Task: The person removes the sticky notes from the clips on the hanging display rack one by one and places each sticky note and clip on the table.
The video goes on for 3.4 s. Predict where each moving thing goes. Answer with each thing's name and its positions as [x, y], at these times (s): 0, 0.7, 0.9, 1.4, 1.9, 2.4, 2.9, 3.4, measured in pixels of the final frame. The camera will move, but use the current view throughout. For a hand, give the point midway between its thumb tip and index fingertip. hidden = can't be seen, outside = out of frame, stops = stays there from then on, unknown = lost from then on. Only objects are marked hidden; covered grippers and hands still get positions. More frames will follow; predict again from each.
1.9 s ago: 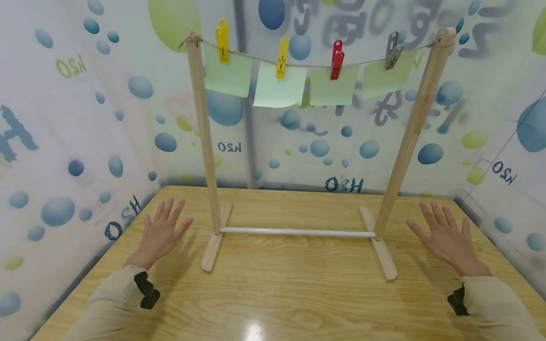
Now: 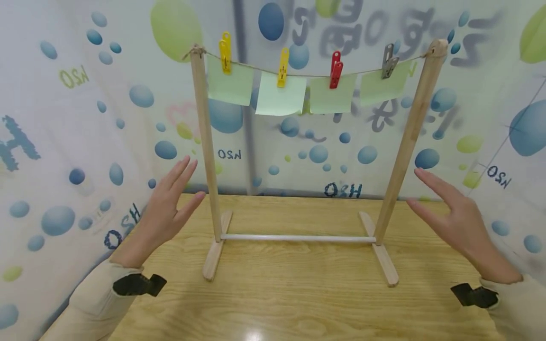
left hand: [195, 178] [230, 141] [235, 131] [235, 108] [229, 100] stops
right hand: [410, 187] [347, 151] [331, 134] [284, 83] [241, 59] [226, 41] [216, 39] [217, 43]

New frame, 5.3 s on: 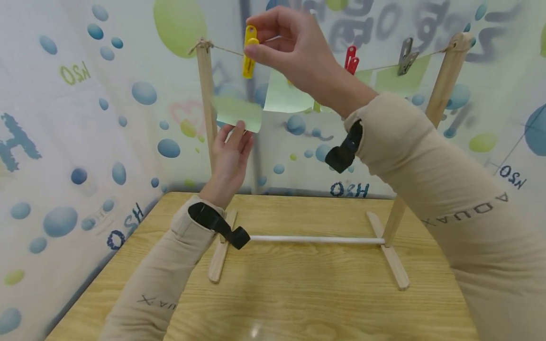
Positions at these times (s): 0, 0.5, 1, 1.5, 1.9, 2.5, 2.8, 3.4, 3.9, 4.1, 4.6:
light green sticky note: hidden [238, 144] [221, 160] [203, 175] [184, 194] [193, 216] [200, 222] [201, 228] stops
yellow clip: hidden [307, 96] [376, 133] [424, 168] [436, 195] [424, 223] [418, 231] [412, 238] [411, 240] stops

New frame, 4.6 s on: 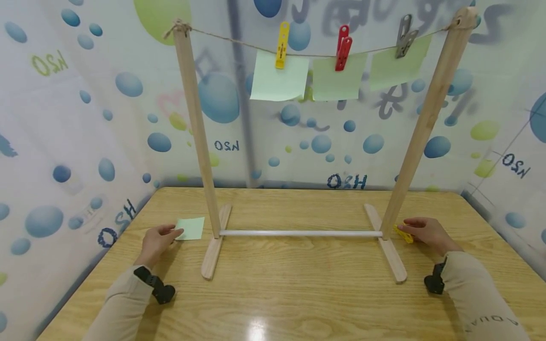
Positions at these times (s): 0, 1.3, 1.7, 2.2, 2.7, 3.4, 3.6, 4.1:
left hand: [173, 228] [163, 203] [173, 193] [189, 174] [222, 135] [249, 84] [252, 79] [257, 86]
right hand: [398, 224] [422, 208] [429, 197] [431, 166] [393, 120] [288, 45] [285, 26] [285, 20]

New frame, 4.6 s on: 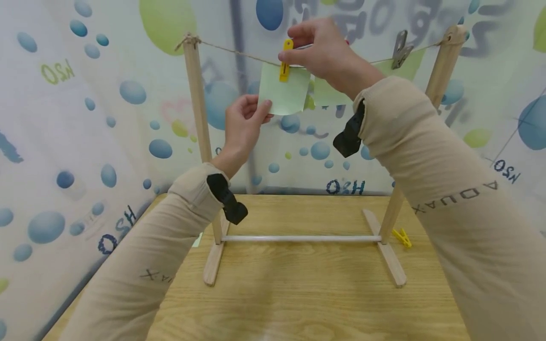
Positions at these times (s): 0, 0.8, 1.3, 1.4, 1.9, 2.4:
yellow clip: hidden [285, 61] [283, 59] [284, 57] [289, 50] [293, 43]

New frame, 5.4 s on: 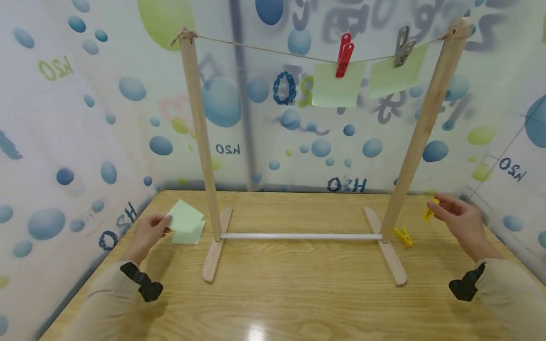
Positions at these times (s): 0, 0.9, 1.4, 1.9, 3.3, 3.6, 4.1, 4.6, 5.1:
light green sticky note: [184, 217] [191, 227] [193, 228] [194, 228] [199, 232] stops
yellow clip: [431, 209] [420, 236] stops
left hand: [165, 218] [172, 230] [173, 230] [173, 231] [183, 182] [207, 175] [256, 148] [293, 113] [302, 91]
right hand: [427, 201] [414, 224] [411, 227] [410, 227] [422, 206] [416, 199] [398, 164] [356, 94] [346, 42]

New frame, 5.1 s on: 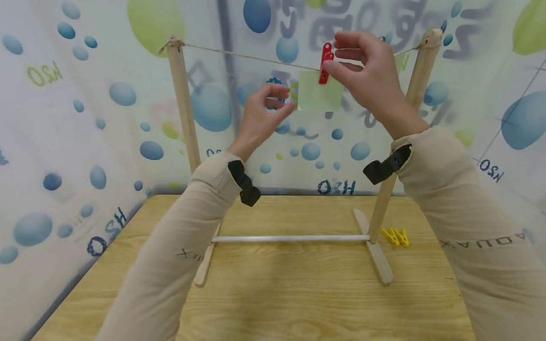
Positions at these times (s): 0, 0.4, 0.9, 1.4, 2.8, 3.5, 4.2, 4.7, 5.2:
light green sticky note: [321, 91] [321, 91] [321, 93] [321, 94] [308, 100] [290, 127] [254, 173] [209, 184] [182, 197]
red clip: [327, 63] [326, 63] [325, 65] [327, 67] [333, 46] [334, 74] [357, 142] [369, 165] [393, 185]
left hand: [288, 97] [300, 90] [304, 98] [305, 100] [292, 107] [274, 134] [237, 176] [192, 189] [164, 198]
right hand: [327, 51] [325, 44] [319, 49] [320, 53] [330, 31] [331, 63] [352, 134] [366, 158] [391, 179]

